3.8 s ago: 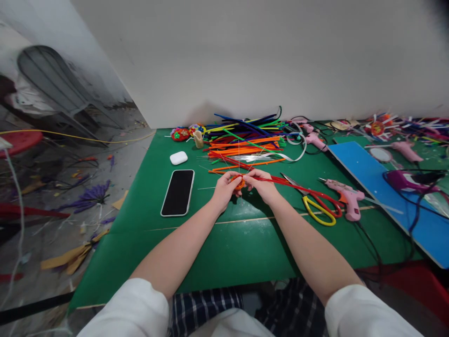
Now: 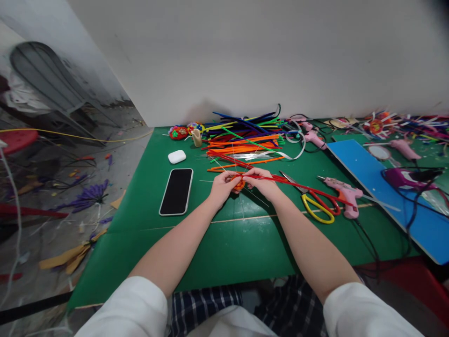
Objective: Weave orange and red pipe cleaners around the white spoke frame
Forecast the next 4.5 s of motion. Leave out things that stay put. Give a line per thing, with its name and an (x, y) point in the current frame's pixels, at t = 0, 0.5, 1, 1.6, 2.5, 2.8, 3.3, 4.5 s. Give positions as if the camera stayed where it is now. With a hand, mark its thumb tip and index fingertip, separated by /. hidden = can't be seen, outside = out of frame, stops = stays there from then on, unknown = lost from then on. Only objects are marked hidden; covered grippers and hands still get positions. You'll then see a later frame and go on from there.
long red pipe cleaner: (293, 183) (291, 185) (297, 173) (302, 189) (310, 198) (300, 183) (293, 228) (211, 228)

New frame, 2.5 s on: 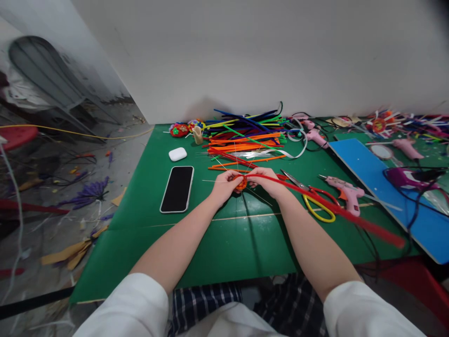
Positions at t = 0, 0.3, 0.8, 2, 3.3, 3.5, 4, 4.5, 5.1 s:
long red pipe cleaner: (312, 197) (302, 182) (295, 227) (211, 226) (201, 207) (201, 208) (200, 198) (193, 195) (190, 192)

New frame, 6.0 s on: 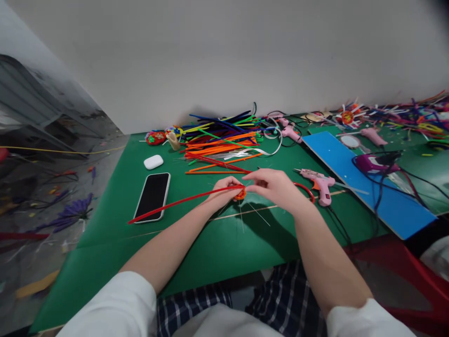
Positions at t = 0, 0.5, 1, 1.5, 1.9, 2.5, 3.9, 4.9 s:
white spoke frame with orange woven center: (239, 195) (242, 199) (244, 199) (252, 213) (250, 212) (243, 221) (245, 190) (243, 185)
long red pipe cleaner: (186, 200) (191, 206) (292, 145) (292, 156) (245, 166) (254, 202) (252, 180) (250, 173)
left hand: (245, 189)/(241, 187) (246, 191)/(245, 191) (251, 193)/(246, 192) (260, 209)/(255, 208) (260, 205)/(253, 201) (257, 214)/(255, 210) (250, 181)/(243, 178) (248, 174)/(247, 172)
right hand: (248, 187)/(243, 182) (242, 193)/(237, 190) (254, 181)/(254, 184) (272, 168)/(274, 173) (268, 165)/(265, 174) (262, 199)/(246, 197) (260, 187)/(255, 185) (252, 182)/(248, 173)

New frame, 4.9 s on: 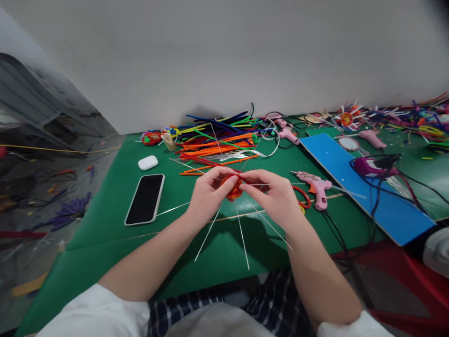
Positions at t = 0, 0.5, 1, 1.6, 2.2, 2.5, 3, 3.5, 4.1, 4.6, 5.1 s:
long red pipe cleaner: (241, 177) (247, 184) (251, 183) (259, 187) (262, 203) (244, 179) (242, 182) (248, 187) (291, 209) (282, 202) (282, 191)
left hand: (238, 178)/(238, 176) (238, 180)/(235, 179) (241, 181)/(238, 178) (239, 179)/(237, 177) (242, 181)/(238, 178) (240, 181)/(235, 175) (240, 182)/(235, 175) (241, 182)/(237, 178) (241, 184)/(237, 179) (240, 184)/(236, 180) (243, 188)/(241, 185)
right hand: (243, 187)/(239, 178) (240, 187)/(239, 182) (242, 186)/(240, 182) (245, 186)/(242, 184) (243, 183)/(242, 184) (242, 183)/(239, 179) (240, 184)/(241, 186) (247, 190)/(241, 192) (253, 194)/(250, 194) (250, 191)/(248, 195) (252, 182)/(251, 184)

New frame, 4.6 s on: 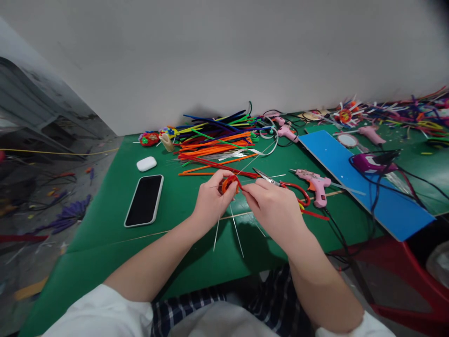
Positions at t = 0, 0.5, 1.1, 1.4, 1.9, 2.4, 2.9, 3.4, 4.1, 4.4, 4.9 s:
white spoke frame with orange woven center: (229, 186) (231, 187) (238, 200) (236, 199) (230, 186) (229, 183) (224, 182) (220, 179) (233, 180) (229, 189) (227, 193)
long red pipe cleaner: (281, 201) (280, 190) (263, 191) (262, 188) (245, 179) (244, 178) (241, 182) (262, 230) (274, 227) (276, 228) (277, 231)
left hand: (238, 184)/(234, 180) (241, 187)/(239, 184) (250, 202)/(249, 201) (247, 197)/(245, 195) (239, 181)/(239, 183) (236, 177)/(234, 180) (233, 176)/(230, 177) (228, 173)/(223, 170) (228, 201)/(239, 173) (213, 203)/(227, 184) (231, 187)/(234, 197)
right hand: (247, 191)/(246, 194) (250, 181)/(249, 183) (256, 195)/(251, 196) (253, 191)/(251, 194) (244, 182)/(240, 180) (239, 181)/(239, 184) (236, 184)/(236, 187) (231, 187)/(228, 179) (245, 178)/(240, 173) (239, 185)/(235, 181) (237, 187)/(232, 184)

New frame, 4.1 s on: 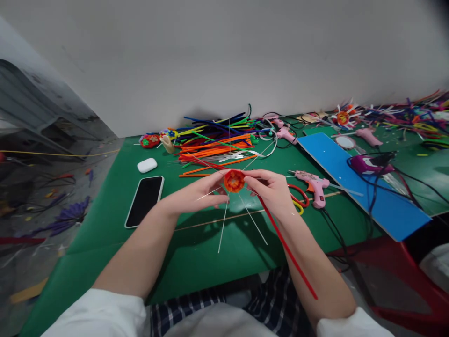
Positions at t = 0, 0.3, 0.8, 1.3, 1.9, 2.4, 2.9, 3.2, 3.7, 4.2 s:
white spoke frame with orange woven center: (234, 181) (230, 189) (228, 193) (229, 190) (230, 193) (232, 194) (231, 192) (231, 193) (225, 192) (226, 189)
long red pipe cleaner: (274, 227) (276, 227) (277, 230) (278, 229) (279, 229) (280, 226) (282, 226) (287, 223) (288, 204) (277, 217)
left hand: (229, 201)/(239, 173) (214, 203)/(228, 184) (231, 187)/(235, 197) (235, 185)/(238, 184) (237, 186)/(233, 188) (240, 189)/(243, 189) (241, 187)/(240, 186) (239, 188)/(237, 186) (232, 186)/(232, 187) (231, 185)/(231, 184)
right hand: (245, 179)/(240, 173) (240, 185)/(235, 181) (238, 188)/(233, 185) (237, 189)/(237, 183) (237, 189)/(237, 186) (240, 187)/(241, 188) (241, 188)/(243, 189) (244, 193)/(240, 190) (263, 194)/(252, 187) (252, 194)/(244, 185)

